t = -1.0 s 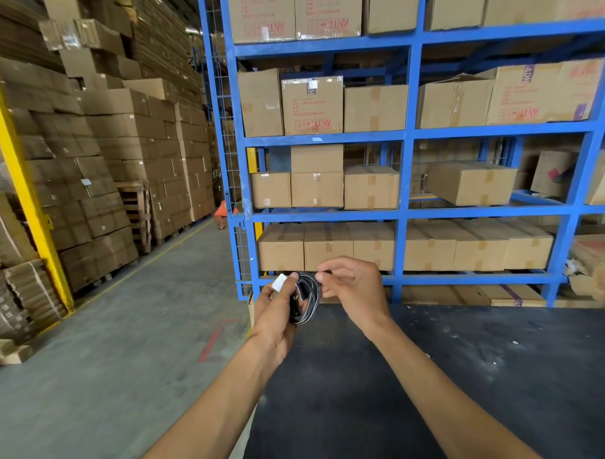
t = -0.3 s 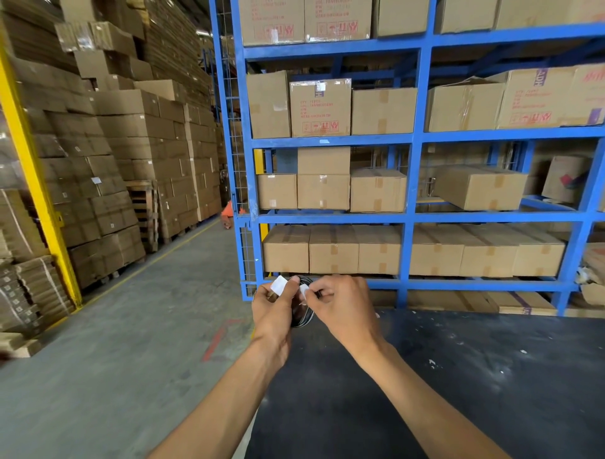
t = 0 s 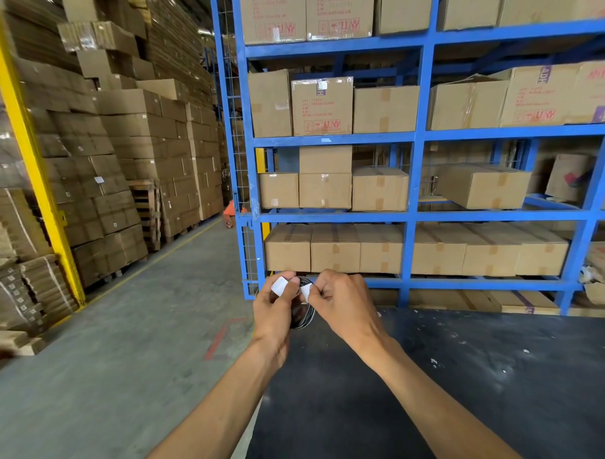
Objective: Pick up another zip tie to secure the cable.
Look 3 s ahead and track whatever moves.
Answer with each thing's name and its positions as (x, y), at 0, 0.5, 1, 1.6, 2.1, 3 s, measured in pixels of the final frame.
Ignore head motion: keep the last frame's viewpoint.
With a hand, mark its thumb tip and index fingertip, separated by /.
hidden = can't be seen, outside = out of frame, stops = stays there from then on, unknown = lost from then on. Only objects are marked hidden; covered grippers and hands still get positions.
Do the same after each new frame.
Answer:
coiled black cable with white tags: (300, 302) (307, 302) (315, 307) (345, 316) (370, 383) outside
left hand: (298, 281)/(299, 278) (306, 280)/(309, 277) (315, 284)/(316, 280) (348, 315)/(343, 315) (367, 381)/(374, 378) outside
right hand: (313, 285)/(319, 295) (328, 288)/(335, 292) (338, 291)/(343, 291) (366, 310)/(365, 309) (389, 382)/(389, 378) outside

